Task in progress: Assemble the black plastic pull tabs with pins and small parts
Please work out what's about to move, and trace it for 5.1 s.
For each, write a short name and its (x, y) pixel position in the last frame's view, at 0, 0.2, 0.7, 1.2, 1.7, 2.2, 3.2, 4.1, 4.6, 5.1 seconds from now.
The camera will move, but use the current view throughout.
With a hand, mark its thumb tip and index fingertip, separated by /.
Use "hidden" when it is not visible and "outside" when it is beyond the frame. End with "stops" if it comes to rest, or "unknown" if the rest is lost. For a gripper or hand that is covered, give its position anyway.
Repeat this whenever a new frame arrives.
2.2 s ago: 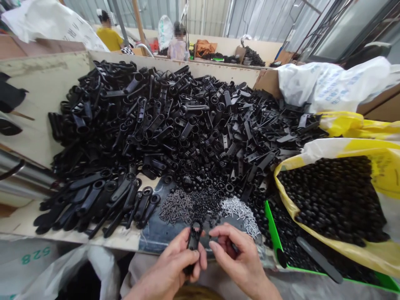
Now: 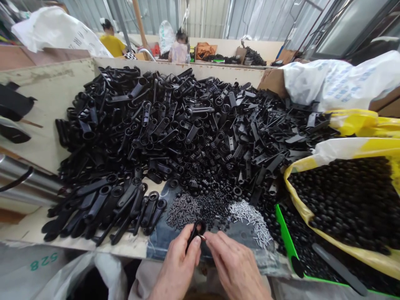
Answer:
black ring-ended pull tab body: (195, 233) (194, 234) (195, 234) (178, 227) (197, 228) (201, 222) (199, 224) (219, 257) (224, 263) (219, 245)
flat black plastic cover plate: hidden hidden hidden hidden hidden (222, 218) (205, 232) hidden hidden hidden
thin metal pick tool: hidden hidden hidden hidden (239, 170) hidden hidden (232, 249) (241, 256) (236, 251)
left hand: (198, 235)/(200, 230) (196, 234)/(198, 229) (200, 234)/(201, 233) (189, 229)/(184, 220) (208, 224)/(204, 212) (208, 218)/(204, 204) (203, 223)/(201, 211) (220, 273)/(223, 253) (214, 280)/(214, 262) (215, 261)/(217, 261)
right hand: (214, 242)/(204, 241) (214, 242)/(203, 240) (212, 247)/(201, 241) (233, 264)/(224, 265) (241, 177)/(237, 179) (238, 216)/(229, 218) (216, 249)/(207, 237) (211, 267)/(206, 255) (219, 270)/(223, 272) (214, 251)/(213, 252)

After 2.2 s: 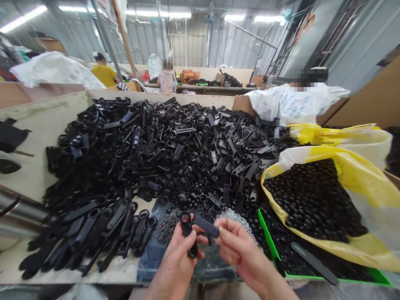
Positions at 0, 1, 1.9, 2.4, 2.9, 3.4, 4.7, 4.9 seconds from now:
black ring-ended pull tab body: (189, 234) (186, 235) (205, 265) (212, 270) (205, 255) (203, 256) (199, 252) (201, 244)
flat black plastic cover plate: (207, 227) (192, 242) hidden hidden hidden hidden hidden hidden
thin metal pick tool: hidden hidden (216, 255) (225, 261) (221, 257) (217, 260) (216, 255) hidden
left hand: (194, 228)/(193, 217) (189, 234)/(189, 223) (206, 278)/(209, 260) (203, 290)/(201, 271) (203, 271)/(206, 272) (202, 269)/(203, 262) (192, 265)/(197, 281) (188, 260)/(195, 259)
right hand: (219, 222)/(215, 227) (202, 257)/(194, 246) (198, 275)/(194, 265) (205, 277)/(210, 280) (201, 259)/(201, 263) (201, 258)/(196, 261) (192, 249)/(193, 250) (193, 244)/(192, 241)

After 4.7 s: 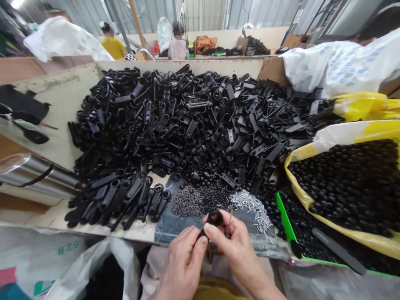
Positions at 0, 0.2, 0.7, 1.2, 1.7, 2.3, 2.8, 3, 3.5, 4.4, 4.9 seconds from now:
black ring-ended pull tab body: (211, 224) (213, 217) (195, 228) (157, 200) (162, 205) stops
black ring-ended pull tab body: hidden hidden hidden hidden hidden (163, 164) (209, 183) (208, 183) (196, 222) (205, 239) (207, 238)
small ribbed black plastic insert: hidden hidden hidden hidden hidden hidden (214, 190) (217, 189) (219, 218) (210, 232) (212, 233)
thin metal pick tool: (228, 228) hidden hidden hidden (180, 174) hidden hidden hidden hidden hidden hidden
left hand: (204, 234)/(209, 247) (200, 230)/(206, 229) (181, 231)/(182, 235) (152, 203)/(151, 206) (144, 184)/(147, 185) (165, 168)/(169, 164) (212, 184)/(214, 180) (206, 183)/(216, 178) (204, 197)/(206, 207) (206, 235)/(209, 228) (205, 240)/(207, 227)
right hand: (205, 221)/(205, 222) (205, 216)/(204, 213) (202, 222)/(199, 213) (179, 181)/(176, 182) (182, 177)/(182, 180) (197, 192)/(198, 198) (216, 191)/(210, 183) (221, 188)/(212, 181) (226, 212)/(213, 207) (217, 238)/(206, 224) (217, 241)/(211, 228)

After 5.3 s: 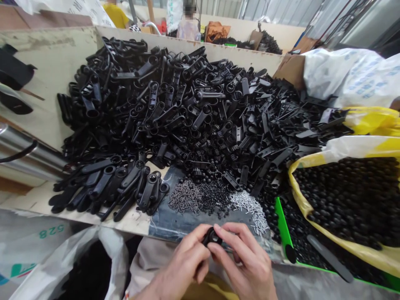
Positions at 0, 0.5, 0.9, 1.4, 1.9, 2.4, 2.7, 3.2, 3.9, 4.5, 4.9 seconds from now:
black ring-ended pull tab body: (208, 238) (208, 231) (201, 232) (199, 236) (197, 237) (193, 262) (193, 260) (184, 240) (179, 214) (184, 221) (186, 223)
small ribbed black plastic insert: (214, 236) (210, 233) (208, 231) (204, 229) (203, 231) (202, 243) (202, 243) hidden hidden hidden hidden
thin metal pick tool: hidden hidden hidden hidden hidden hidden hidden (230, 232) (247, 231) (235, 217) (231, 224)
left hand: (209, 247)/(217, 231) (209, 227)/(218, 228) (202, 237)/(201, 215) (205, 240)/(206, 231) (203, 243)/(205, 238) (210, 255)/(211, 256) (210, 255)/(210, 256) (194, 241)/(191, 244) (175, 215)/(180, 214) (203, 217)/(197, 226) (205, 218)/(194, 229)
right hand: (217, 243)/(213, 229) (211, 231)/(202, 217) (211, 227)/(203, 221) (212, 223)/(202, 219) (207, 237)/(197, 222) (208, 248)/(196, 235) (210, 245)/(197, 234) (214, 234)/(205, 226) (236, 223)/(230, 227) (219, 210)/(214, 215) (210, 221)/(205, 224)

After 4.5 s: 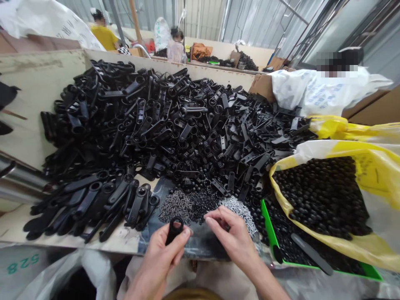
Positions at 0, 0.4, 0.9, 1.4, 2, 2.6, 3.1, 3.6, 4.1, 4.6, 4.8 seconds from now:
black ring-ended pull tab body: (174, 232) (175, 234) (177, 236) (183, 243) (190, 244) (191, 238) (181, 233) (182, 234) (180, 234) (170, 231) (175, 233)
thin metal pick tool: (224, 223) (218, 230) (218, 233) (225, 247) hidden hidden hidden hidden hidden hidden hidden
left hand: (191, 226)/(188, 237) (193, 227)/(184, 240) (195, 230)/(188, 241) (199, 230)/(188, 245) (201, 259)/(202, 243) (194, 250)/(191, 230) (186, 236)/(188, 232) (186, 235)/(188, 231) (187, 235)/(182, 226) (184, 232)/(179, 226) (184, 225)/(184, 223)
right hand: (208, 218)/(204, 223) (198, 230)/(194, 234) (198, 233)/(194, 238) (203, 240)/(198, 234) (203, 241)/(197, 238) (198, 237)/(194, 243) (201, 247)/(191, 232) (204, 244)/(190, 237) (197, 247)/(185, 236) (215, 238)/(213, 229) (229, 194)/(224, 190)

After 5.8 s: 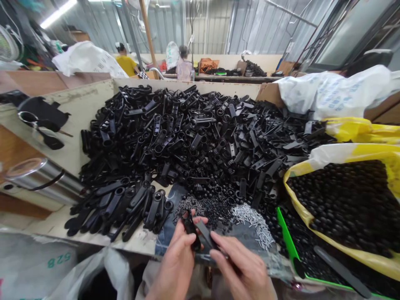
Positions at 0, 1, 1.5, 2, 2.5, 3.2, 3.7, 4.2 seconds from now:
black ring-ended pull tab body: (191, 230) (203, 244) hidden hidden hidden hidden hidden hidden
black ring-ended pull tab body: hidden hidden hidden (197, 184) (183, 234) (199, 244) (201, 251) (203, 249)
thin metal pick tool: hidden hidden hidden hidden (198, 187) hidden hidden (228, 255)
left hand: (193, 230)/(195, 214) (203, 260)/(203, 244) (128, 194)/(128, 187) (171, 212)/(176, 207) (182, 213)/(189, 210) (200, 262)/(209, 252) (206, 266)/(213, 241) (208, 249)/(213, 242)
right hand: (215, 250)/(207, 235) (199, 243)/(204, 252) (208, 192)/(204, 194) (206, 190)/(207, 193) (201, 189)/(198, 189) (212, 234)/(203, 234) (214, 243)/(206, 245) (215, 245)/(210, 253)

